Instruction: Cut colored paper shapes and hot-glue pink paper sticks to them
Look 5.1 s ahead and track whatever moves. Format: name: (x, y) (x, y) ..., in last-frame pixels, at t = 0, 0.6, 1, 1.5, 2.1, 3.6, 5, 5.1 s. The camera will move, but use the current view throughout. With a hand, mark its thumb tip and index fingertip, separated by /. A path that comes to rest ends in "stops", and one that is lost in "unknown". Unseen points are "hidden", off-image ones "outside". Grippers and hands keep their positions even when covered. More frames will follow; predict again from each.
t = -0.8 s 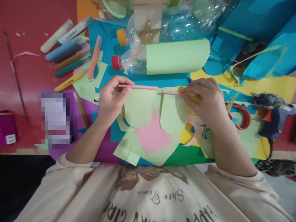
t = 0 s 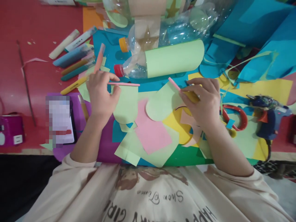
green paper shape with pink stick: (126, 102) (118, 99) stops
green paper shape with pink stick: (163, 101) (173, 93) (175, 109) (169, 112) (145, 93) stops
pink paper sheet: (152, 131) (152, 130) (155, 120) (160, 139) (157, 136) (158, 113) stops
left hand: (117, 85)/(118, 82) (144, 107)/(151, 101) (131, 98)/(132, 100) (133, 111)/(136, 114) (144, 116)/(150, 119) (158, 130)/(165, 121) (156, 136)/(162, 118) (156, 136)/(160, 118)
right hand: (181, 92)/(180, 94) (164, 113)/(159, 111) (180, 98)/(178, 92) (177, 98)/(177, 101) (155, 83)/(150, 83) (178, 106)/(169, 104) (167, 122)/(158, 112) (167, 123)/(158, 114)

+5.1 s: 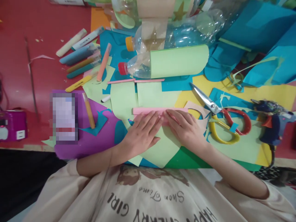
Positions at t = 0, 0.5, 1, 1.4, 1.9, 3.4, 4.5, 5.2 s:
right hand: (170, 124)/(161, 115) (171, 125)/(163, 118) (170, 126)/(164, 118) (170, 126)/(165, 118) (169, 126)/(164, 118) (170, 128)/(163, 116) (172, 129)/(165, 121) (170, 128)/(165, 119)

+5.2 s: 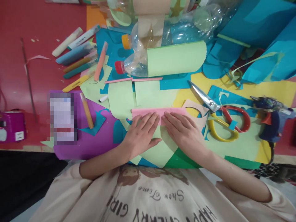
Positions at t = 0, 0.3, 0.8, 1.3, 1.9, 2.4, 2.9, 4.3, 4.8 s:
pink paper sheet: (160, 115) (160, 115) (161, 116) (160, 115) (159, 116) (159, 116) (159, 115) (138, 66) (138, 68)
scissors with red and yellow handles: (213, 107) (213, 107) (213, 107) (213, 107) (213, 107) (213, 107) (213, 107) (221, 132) (189, 133)
left hand: (161, 137)/(160, 116) (160, 136)/(159, 117) (160, 135)/(159, 116) (160, 131)/(160, 113) (150, 128)/(152, 116) (135, 126)/(138, 114) (141, 117)/(139, 113) (144, 96)/(141, 89) (148, 95)/(145, 87)
right hand: (169, 127)/(163, 118) (170, 127)/(163, 119) (170, 130)/(162, 121) (168, 123)/(161, 117) (178, 121)/(171, 114) (190, 123)/(186, 123) (222, 125)/(226, 110) (232, 146)/(213, 140) (201, 147)/(175, 130)

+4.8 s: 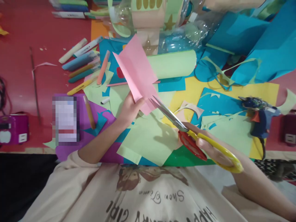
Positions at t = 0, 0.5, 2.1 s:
pink paper sheet: (138, 73) (127, 70) (134, 73)
left hand: (147, 97)/(144, 90) (137, 89)/(140, 86) (140, 94)/(145, 98)

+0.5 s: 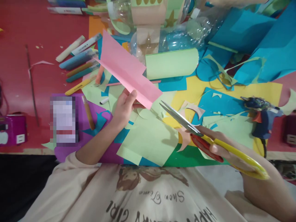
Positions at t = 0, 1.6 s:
pink paper sheet: (127, 70) (134, 73)
left hand: (137, 89)/(140, 86) (140, 95)/(145, 98)

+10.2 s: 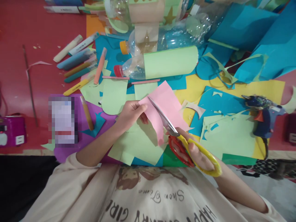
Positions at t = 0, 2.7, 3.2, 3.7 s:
scissors with red and yellow handles: (174, 131) (173, 129) (202, 111) (202, 106)
pink paper strip: hidden hidden (150, 116) (159, 117)
left hand: (149, 106)/(147, 116) (149, 108)/(149, 117) (141, 100)/(140, 106) (163, 98)/(149, 107)
right hand: (188, 143)/(166, 141) (184, 142)/(166, 136) (205, 123)/(204, 112) (194, 115)/(194, 126)

